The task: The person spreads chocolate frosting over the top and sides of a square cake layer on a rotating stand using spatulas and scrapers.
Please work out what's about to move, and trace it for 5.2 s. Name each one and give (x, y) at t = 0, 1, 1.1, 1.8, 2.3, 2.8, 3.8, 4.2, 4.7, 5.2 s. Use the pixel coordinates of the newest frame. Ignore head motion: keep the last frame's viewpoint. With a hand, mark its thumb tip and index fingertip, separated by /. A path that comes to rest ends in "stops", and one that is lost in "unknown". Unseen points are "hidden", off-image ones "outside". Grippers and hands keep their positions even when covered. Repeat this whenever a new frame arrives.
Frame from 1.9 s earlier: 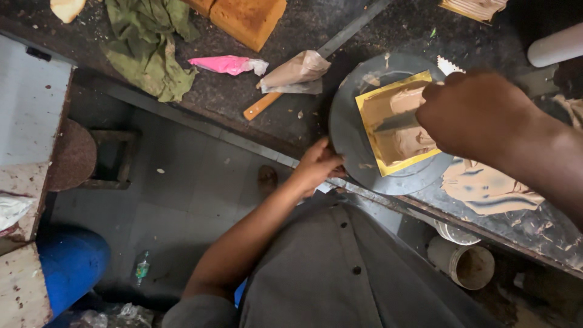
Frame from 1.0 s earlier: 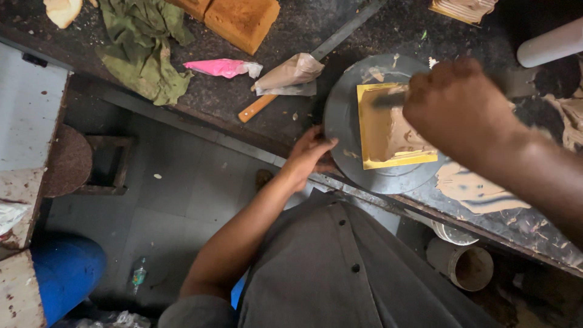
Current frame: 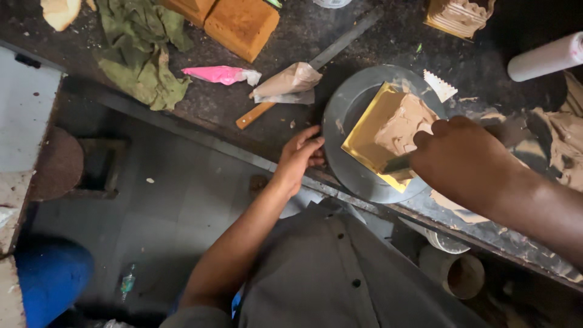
long metal spatula with dark handle: (403, 163) (488, 175) (497, 168) (395, 76) (448, 86) (556, 298) (529, 201) (506, 171) outside (496, 156)
left hand: (319, 140)/(319, 128) (324, 151)/(319, 136) (326, 151)/(317, 136) (335, 154)/(316, 131) (402, 191)/(400, 182) (452, 278)/(448, 272) (458, 213)/(449, 210) (443, 191)/(437, 193) (494, 206)/(484, 206) (395, 213)/(393, 208)
right hand: (445, 165)/(433, 163) (440, 195)/(439, 192) (441, 185)/(439, 182) (431, 96)/(424, 90) (416, 155)/(417, 140) outside (556, 221)/(508, 178) (573, 233)/(527, 189) (507, 194)/(516, 186) (477, 184)/(476, 170)

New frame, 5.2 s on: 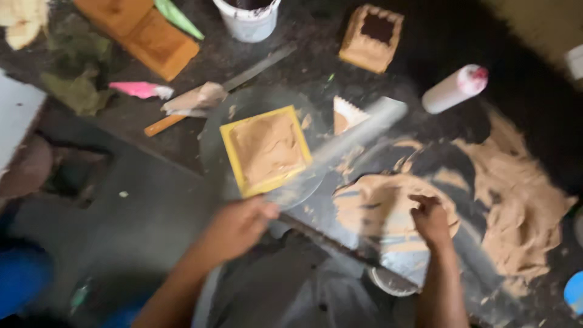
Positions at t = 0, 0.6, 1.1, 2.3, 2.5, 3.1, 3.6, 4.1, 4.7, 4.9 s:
square chocolate-frosted cake on gold board: (266, 149) (266, 149) (266, 149) (253, 136) (264, 127) (264, 144) (257, 141) (268, 143) (263, 147) (249, 145)
round gray cake turntable: (264, 149) (264, 149) (264, 149) (250, 140) (262, 136) (265, 145) (256, 140) (266, 144) (261, 144) (248, 143)
long metal spatula with dark handle: (332, 152) (201, 63) (261, 54) (246, 71) stops
white triangular serrated scraper: (346, 114) (363, 122) (369, 204) (308, 210) (305, 200) (318, 197) (334, 200) (312, 195) (317, 192) (307, 180)
left hand: (271, 212)/(274, 209) (197, 98)/(195, 103) (251, 77)/(245, 61) (233, 139)/(213, 96) (241, 166)/(234, 140) (230, 149)/(229, 130) (233, 171)/(229, 150) (246, 177)/(237, 157) (238, 168)/(219, 133) (235, 158)/(213, 108)
right hand: (418, 206)/(418, 192) (372, 140)/(383, 133) (377, 225)/(386, 216) (346, 218)/(352, 213) (349, 221)/(355, 217) (363, 222)/(365, 214) (369, 219)/(370, 212) (350, 209)/(352, 206) (353, 219)/(348, 219) (341, 206)/(336, 209)

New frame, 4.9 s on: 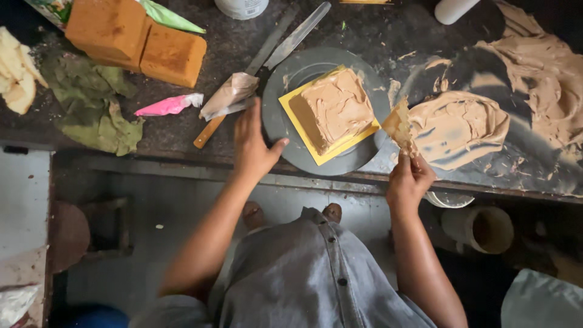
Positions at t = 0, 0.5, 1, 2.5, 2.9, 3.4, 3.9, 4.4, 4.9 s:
square chocolate-frosted cake on gold board: (332, 112) (326, 111) (327, 111) (336, 107) (330, 108) (330, 106) (329, 104) (325, 102) (317, 100)
white triangular serrated scraper: (399, 126) (378, 118) (360, 135) (404, 140) (389, 121) (376, 126) (322, 162) (405, 148) (416, 153)
left hand: (285, 141)/(254, 98) (298, 146)/(272, 91) (300, 144)/(274, 91) (287, 139)/(266, 74) (301, 146)/(272, 81) (304, 145)/(275, 83) (304, 145)/(275, 86) (268, 131)/(238, 102) (271, 138)/(239, 109)
right hand: (404, 150)/(399, 155) (383, 143)/(377, 143) (364, 162)/(360, 159) (414, 164)/(411, 158) (397, 149)/(396, 138) (377, 153)/(375, 142) (344, 183)/(340, 172) (403, 176)/(404, 166) (424, 174)/(421, 172)

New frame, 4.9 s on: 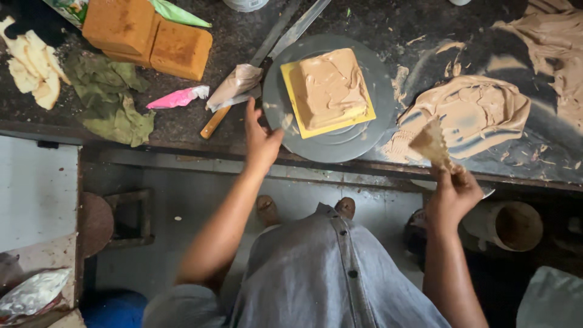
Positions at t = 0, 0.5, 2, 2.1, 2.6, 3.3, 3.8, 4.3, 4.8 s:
white triangular serrated scraper: (432, 144) (404, 97) (352, 152) (389, 143) (374, 176) (392, 100) (380, 105) (352, 132) (406, 153)
left hand: (283, 129)/(251, 101) (298, 134)/(269, 81) (307, 131)/(275, 78) (307, 131)/(276, 79) (279, 134)/(246, 100) (302, 131)/(272, 69) (304, 130)/(271, 71) (305, 131)/(271, 74) (307, 133)/(273, 82)
right hand: (441, 166)/(438, 164) (416, 124)/(413, 115) (373, 177)/(368, 168) (401, 173)/(397, 165) (391, 199)/(387, 194) (401, 129)/(395, 127) (384, 135)/(378, 132) (356, 158)/(350, 154) (413, 180)/(411, 172)

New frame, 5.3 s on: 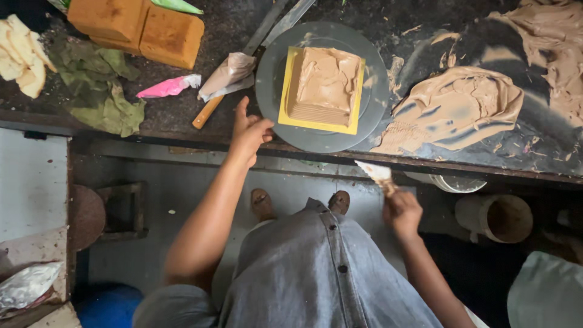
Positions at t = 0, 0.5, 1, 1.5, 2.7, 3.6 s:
square chocolate-frosted cake on gold board: (322, 87) (325, 93) (326, 93) (327, 94) (321, 91) (327, 99)
round gray cake turntable: (322, 87) (322, 92) (322, 92) (324, 94) (318, 91) (318, 100)
white triangular serrated scraper: (376, 174) (387, 99) (378, 107) (365, 122) (417, 180) (381, 76)
left hand: (269, 122)/(245, 98) (276, 123)/(258, 95) (277, 127)/(258, 100) (281, 132)/(258, 106) (266, 121)/(267, 124) (238, 155)/(230, 141)
right hand: (391, 190)/(392, 196) (399, 130)/(396, 123) (388, 137)/(385, 127) (367, 151)/(364, 139) (434, 200)/(431, 189) (440, 129)/(466, 113)

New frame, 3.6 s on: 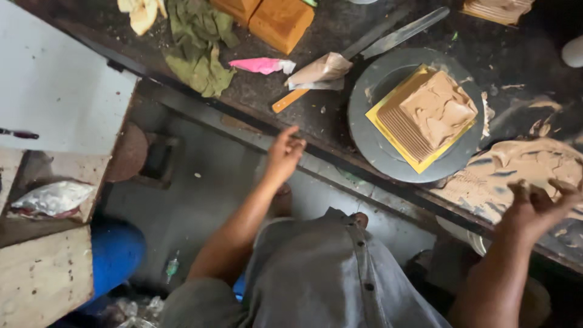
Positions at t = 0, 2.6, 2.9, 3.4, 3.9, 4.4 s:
olive green cloth: (200, 46) (200, 46) (194, 51) (209, 45) (179, 51) (184, 65)
left hand: (304, 146)/(299, 131) (262, 96)/(247, 81) (199, 93)/(199, 86) (198, 62)/(208, 60) (168, 54)/(181, 48) (136, 39)/(170, 43)

